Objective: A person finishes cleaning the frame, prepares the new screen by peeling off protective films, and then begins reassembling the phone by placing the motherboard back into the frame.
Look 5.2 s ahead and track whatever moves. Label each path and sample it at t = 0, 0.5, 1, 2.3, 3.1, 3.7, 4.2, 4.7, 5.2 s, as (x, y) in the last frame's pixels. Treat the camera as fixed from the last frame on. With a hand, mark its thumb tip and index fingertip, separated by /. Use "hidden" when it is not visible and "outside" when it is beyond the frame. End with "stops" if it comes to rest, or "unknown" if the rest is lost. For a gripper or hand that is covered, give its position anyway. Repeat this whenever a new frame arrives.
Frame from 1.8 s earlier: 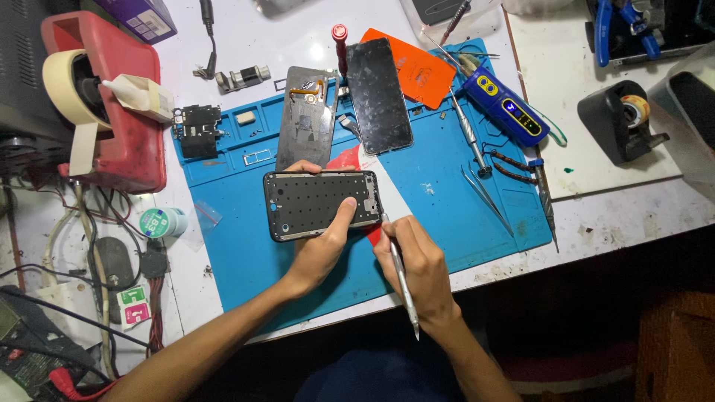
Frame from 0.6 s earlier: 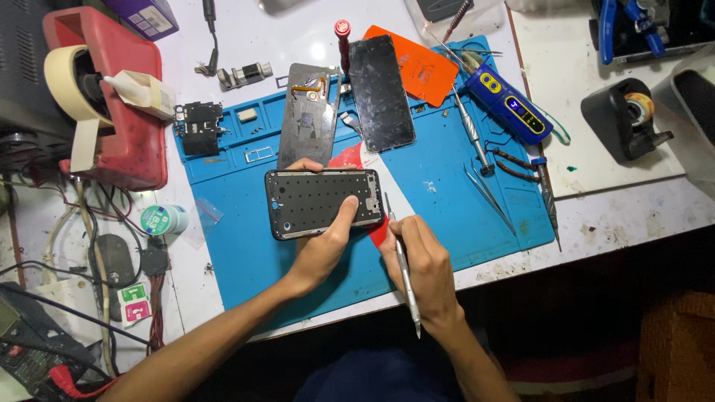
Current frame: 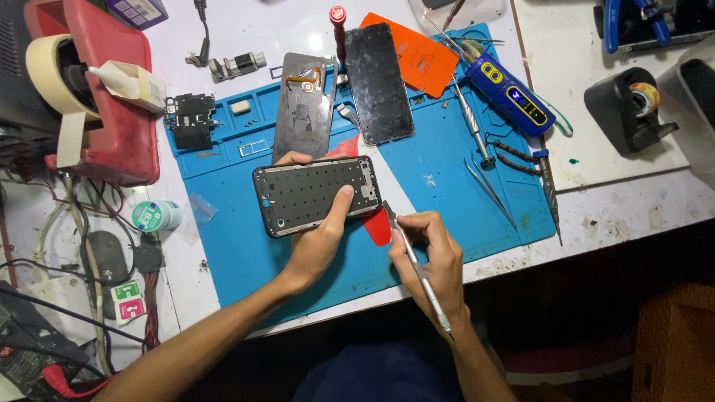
black phone frame: (316, 195) (317, 196) (317, 194) (382, 206) (357, 210) (346, 210) (344, 212) (336, 210) (335, 212)
silver craft knife: (419, 269) (408, 263) (411, 262) (479, 243) (452, 242) (440, 211) stops
blue electric glue remover tool: (509, 93) (509, 93) (509, 93) (509, 93) (509, 93) (506, 96) (532, 121) (512, 188) (494, 182)
left hand: (351, 187)/(336, 185) (352, 194)/(345, 187) (349, 183)/(344, 176) (385, 214)/(383, 166) (379, 233)/(362, 173) (383, 235)/(362, 177) (384, 232)/(369, 173) (379, 239)/(362, 173) (375, 240)/(363, 176)
right hand: (397, 232)/(400, 224) (387, 223)/(390, 221) (389, 224)/(391, 224) (437, 207)/(465, 214) (431, 229)/(434, 216) (486, 127)/(519, 80) (524, 143)/(538, 95) (487, 220)/(496, 189) (482, 212)/(481, 167)

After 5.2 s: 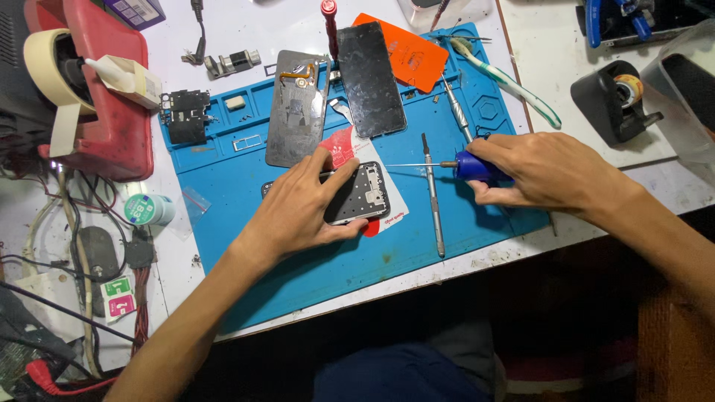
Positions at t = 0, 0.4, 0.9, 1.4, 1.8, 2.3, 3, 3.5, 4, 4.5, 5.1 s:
black phone frame: (327, 198) (327, 197) (327, 199) (327, 200) (328, 199) (328, 197) (329, 198) (329, 197) (330, 198) (348, 203) (362, 168)
blue electric glue remover tool: (485, 169) (476, 159) (471, 158) (474, 164) (477, 170) (480, 177) (482, 188) (485, 197) (487, 197) (505, 174) (462, 183)
left hand: (368, 226)/(355, 162) (367, 225)/(354, 162) (367, 225)/(353, 163) (367, 225)/(354, 164) (366, 226)/(355, 164) (368, 225)/(356, 162) (367, 225)/(356, 163) (368, 225)/(356, 163) (368, 225)/(357, 163) (373, 241)/(376, 176) (376, 203)/(350, 138)
right hand: (473, 197)/(471, 154) (468, 188)/(468, 147) (463, 189)/(463, 144) (468, 196)/(466, 150) (471, 201)/(469, 159) (475, 205)/(471, 168) (476, 214)/(468, 177) (479, 220)/(472, 187) (477, 225)/(473, 185) (489, 201)/(487, 168) (419, 177)/(427, 158)

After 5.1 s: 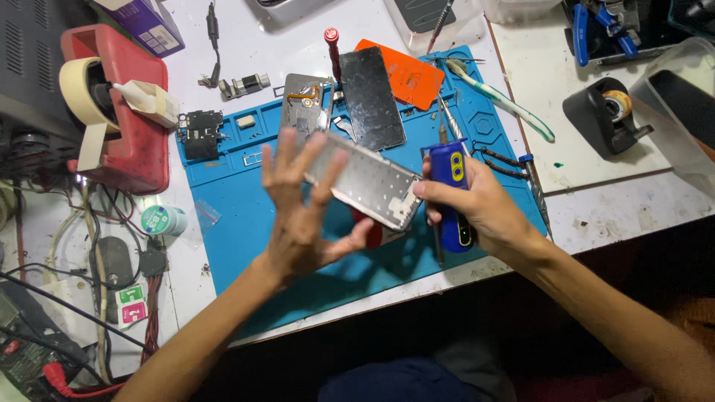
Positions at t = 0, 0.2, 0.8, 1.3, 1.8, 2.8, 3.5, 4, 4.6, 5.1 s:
black phone frame: (360, 182) (327, 140) (253, 152) (250, 152) (254, 154) (252, 152) (254, 153) (245, 152) (223, 145) (218, 147)
blue electric glue remover tool: (452, 195) (420, 188) (385, 148) (396, 165) (396, 175) (393, 175) (394, 179) (396, 178) (395, 177) (384, 191)
left hand: (373, 215)/(346, 155) (304, 161)/(256, 111) (221, 123)/(276, 106) (196, 123)/(278, 113) (207, 125)/(281, 118) (209, 130)/(275, 113) (214, 133)/(275, 113) (195, 136)/(270, 112) (165, 136)/(247, 101) (158, 148)/(239, 103)
right hand: (413, 190)/(421, 172) (383, 176)/(395, 158) (373, 176)/(367, 142) (389, 191)/(379, 155) (388, 207)/(391, 172) (387, 204)/(387, 167) (387, 206)/(389, 172) (388, 205)/(388, 172) (384, 203)/(393, 179) (373, 218)/(370, 187)

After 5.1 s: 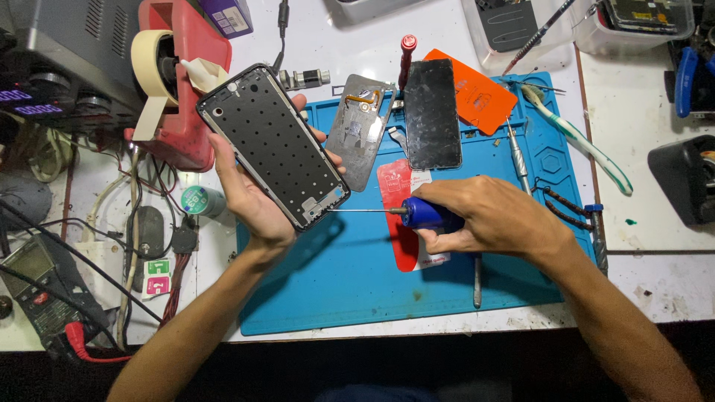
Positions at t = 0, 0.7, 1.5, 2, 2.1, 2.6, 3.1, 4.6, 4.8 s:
black phone frame: (274, 145) (278, 149) (384, 208) (407, 222) (411, 231) (443, 239) (436, 236) (452, 213) (454, 209)
blue electric glue remover tool: (432, 217) (423, 228) (442, 211) (459, 211) (462, 215) (490, 216) (479, 214) (517, 196) (518, 195)
left hand: (216, 138)/(303, 102) (224, 143)/(307, 103) (383, 208)/(393, 181) (358, 157)/(358, 137) (354, 155)/(354, 155) (360, 161)/(358, 162) (345, 151)/(342, 157) (34, 53)/outside (52, 29)/outside
right hand: (415, 243)/(417, 209) (410, 251)/(413, 226) (418, 209)/(409, 206) (428, 206)/(411, 207) (428, 208)/(417, 217) (450, 212)/(447, 224) (441, 209)/(445, 231) (489, 180)/(457, 189) (492, 175)/(459, 182)

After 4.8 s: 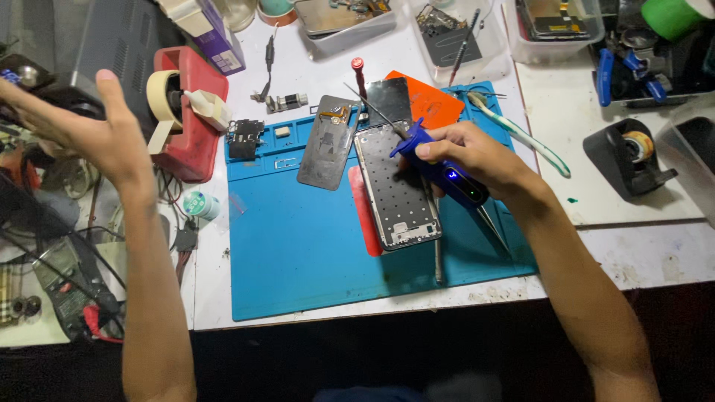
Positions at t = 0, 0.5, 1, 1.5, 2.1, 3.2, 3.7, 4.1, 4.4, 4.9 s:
black phone frame: (397, 185) (399, 182) (358, 195) (358, 130) (320, 142) (356, 194) (356, 200) stops
blue electric glue remover tool: (445, 170) (451, 165) (443, 159) (445, 143) (415, 192) (475, 193) (481, 194) (487, 207) (477, 210) (472, 225)
left hand: (96, 74)/(0, 87) (366, 145)/(371, 137) (354, 147)/(392, 182) (271, 116)/(359, 116) (322, 136)/(343, 123) (339, 148)/(378, 140) (344, 154)/(383, 152) (343, 154)/(381, 147) (346, 157)/(380, 149) (345, 159)/(376, 148)
right hand: (417, 153)/(403, 166) (421, 151)/(411, 166) (419, 139)/(401, 153) (430, 118)/(406, 128) (401, 195)/(392, 199) (455, 213)/(463, 176) (462, 216)/(474, 184) (468, 234)/(477, 196) (459, 232)/(468, 196) (457, 255)/(463, 212)

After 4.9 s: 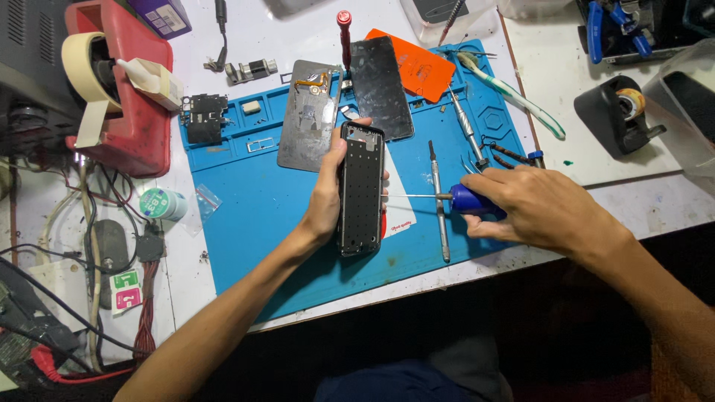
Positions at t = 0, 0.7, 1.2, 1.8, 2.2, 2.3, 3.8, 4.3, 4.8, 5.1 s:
black phone frame: (361, 190) (365, 193) (355, 185) (347, 184) (348, 181) (348, 181) (337, 177) stops
silver craft knife: (439, 202) (439, 202) (439, 202) (439, 202) (434, 184) (432, 207) (423, 286) stops
blue electric glue remover tool: (478, 201) (474, 203) (541, 140) (509, 125) (510, 131) stops
left hand: (341, 142)/(371, 124) (348, 146)/(368, 124) (318, 138)/(353, 119) (351, 154)/(332, 123) (353, 156)/(326, 121) (350, 157)/(324, 117) (339, 149)/(324, 116) (335, 149)/(315, 122) stops
right hand: (466, 235)/(466, 188) (460, 236)/(473, 195) (518, 164)/(539, 119) (486, 135)/(519, 97) (432, 219)/(423, 206) (431, 219)/(417, 213) (401, 258)/(404, 251) stops

